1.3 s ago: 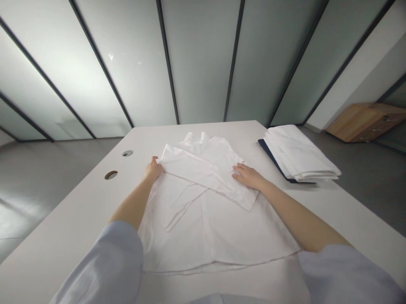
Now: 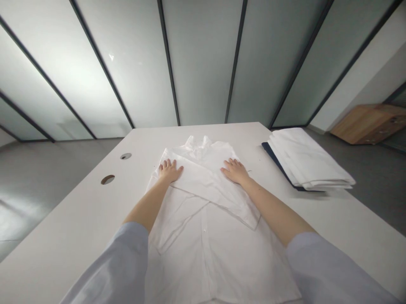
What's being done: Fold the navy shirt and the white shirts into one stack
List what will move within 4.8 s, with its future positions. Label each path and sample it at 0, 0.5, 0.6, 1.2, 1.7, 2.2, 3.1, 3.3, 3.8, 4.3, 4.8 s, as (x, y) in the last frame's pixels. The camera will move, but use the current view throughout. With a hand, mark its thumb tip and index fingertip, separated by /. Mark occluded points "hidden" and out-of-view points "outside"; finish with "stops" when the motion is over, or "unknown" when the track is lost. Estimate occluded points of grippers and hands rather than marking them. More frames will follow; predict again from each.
white button-up shirt: (208, 215) (209, 226) (209, 227) (210, 230) (210, 232) (209, 232) (209, 229) stops
left hand: (182, 167)/(175, 161) (184, 176)/(176, 168) (187, 174)/(182, 164) (190, 173)/(183, 165) (185, 168)/(178, 162) (181, 169)/(171, 165) (186, 162)/(186, 157) (185, 157)/(185, 156) (188, 159)/(185, 156) (193, 157)/(189, 150) (190, 163)/(184, 154)
right hand: (221, 169)/(224, 162) (224, 176)/(226, 172) (221, 173)/(224, 168) (216, 171)/(223, 163) (223, 167)/(226, 160) (221, 166)/(228, 162) (213, 157)/(213, 157) (217, 155)/(215, 152) (216, 155)/(214, 154) (209, 158)/(210, 152) (213, 157)/(216, 152)

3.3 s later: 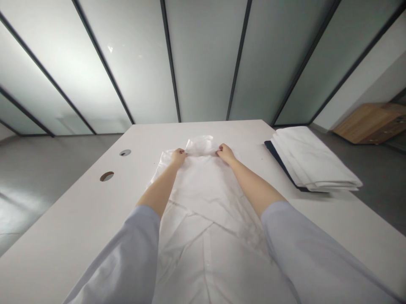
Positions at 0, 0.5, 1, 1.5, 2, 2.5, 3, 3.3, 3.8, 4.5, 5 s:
white button-up shirt: (208, 226) (207, 226) (208, 226) (208, 225) (208, 217) (205, 195) (204, 178) stops
left hand: (185, 155)/(186, 153) (188, 157)/(186, 153) (194, 155)/(190, 148) (191, 161)/(184, 152) (206, 176)/(197, 166) (204, 173)/(199, 168) (204, 176)/(195, 166) (201, 175)/(195, 170) (202, 193)/(197, 181) (204, 214)/(201, 185) (204, 217)/(201, 185)
right hand: (218, 153)/(216, 150) (217, 153)/(216, 152) (210, 156)/(211, 149) (215, 156)/(217, 150) (222, 159)/(221, 159) (217, 174)/(219, 165) (215, 167)/(217, 158) (216, 182)/(217, 172) (220, 188)/(219, 179) (210, 204)/(214, 207) (212, 209)/(212, 210)

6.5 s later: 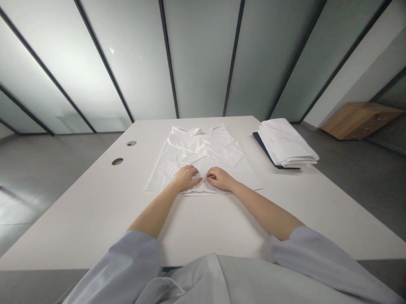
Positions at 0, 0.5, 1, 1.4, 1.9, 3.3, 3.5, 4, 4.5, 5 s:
left hand: (201, 179)/(198, 175) (202, 178)/(200, 175) (204, 190)/(202, 172) (204, 183)/(202, 179) (195, 179)/(201, 176) unknown
right hand: (207, 179)/(206, 180) (203, 179)/(205, 180) (206, 178)/(205, 175) (210, 169)/(209, 173) (208, 186)/(205, 175) (261, 138)/(258, 138) (243, 136)/(242, 137) (233, 144)/(234, 146) (210, 146)/(209, 143) (216, 149)/(219, 146)

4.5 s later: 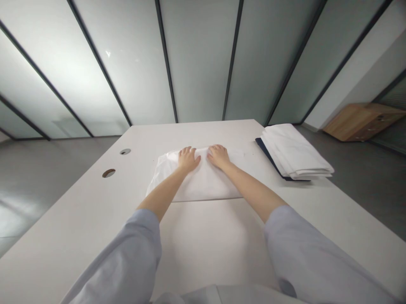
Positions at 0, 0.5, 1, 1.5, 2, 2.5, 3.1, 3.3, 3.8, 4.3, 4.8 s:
white button-up shirt: (202, 175) (202, 175) (201, 176) (199, 168) (201, 167) (200, 167) (199, 167) (198, 167) (201, 175) (200, 175) (205, 177)
left hand: (197, 156)/(194, 149) (187, 159)/(180, 154) (198, 164)/(194, 156) (199, 162)/(195, 156) (201, 175)/(201, 168) (198, 177)/(194, 168) (175, 178)/(167, 170) (175, 178)/(166, 171) (184, 185)/(182, 175) (195, 193)/(187, 187) (179, 164)/(174, 167)
right hand: (210, 154)/(209, 150) (217, 157)/(220, 153) (202, 160)/(202, 159) (204, 174)/(204, 168) (204, 166)/(202, 164) (203, 175)/(207, 168) (230, 171)/(235, 164) (231, 171)/(235, 164) (222, 162)/(224, 155) (211, 167)/(213, 161) (226, 165)/(229, 166)

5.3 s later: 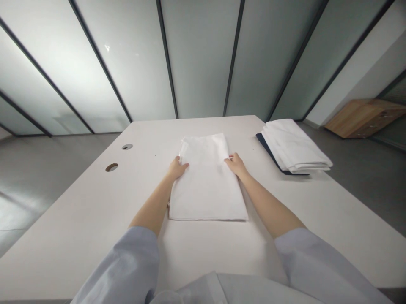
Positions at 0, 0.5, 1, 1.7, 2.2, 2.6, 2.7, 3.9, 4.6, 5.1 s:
white button-up shirt: (206, 173) (206, 178) (205, 179) (207, 177) (205, 178) (206, 176) (206, 178) (203, 140) (203, 154) (203, 154)
left hand: (187, 165)/(182, 158) (184, 166)/(185, 155) (183, 159)/(183, 160) (186, 170)/(187, 160) (187, 168)/(186, 161) (188, 170)/(186, 161) (188, 170)/(186, 162) (180, 156)/(183, 151) (178, 167)/(178, 166) (175, 159)/(175, 166)
right hand: (225, 161)/(228, 156) (228, 163)/(224, 155) (227, 164)/(223, 158) (230, 169)/(223, 159) (227, 169)/(222, 160) (227, 169)/(221, 160) (227, 169)/(221, 161) (229, 156)/(224, 148) (229, 169)/(222, 164) (229, 169)/(223, 164)

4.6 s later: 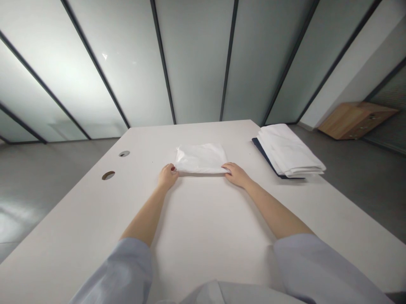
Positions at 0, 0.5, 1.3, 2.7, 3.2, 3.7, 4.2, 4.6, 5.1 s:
white button-up shirt: (200, 160) (201, 160) (202, 160) (200, 162) (202, 164) (201, 166) (201, 167) stops
left hand: (176, 173)/(176, 171) (173, 165)/(173, 172) (182, 176)/(186, 167) (178, 172)/(179, 169) (180, 172)/(180, 170) (177, 168)/(175, 166) (178, 169)/(168, 160) (196, 165)/(196, 156) (198, 164)/(194, 159)
right hand: (227, 174)/(220, 169) (227, 174)/(220, 168) (225, 175)/(219, 168) (225, 175)/(221, 165) (225, 173)/(222, 169) (225, 166)/(226, 169) (225, 171)/(226, 157) (215, 161)/(214, 153) (209, 165)/(210, 161)

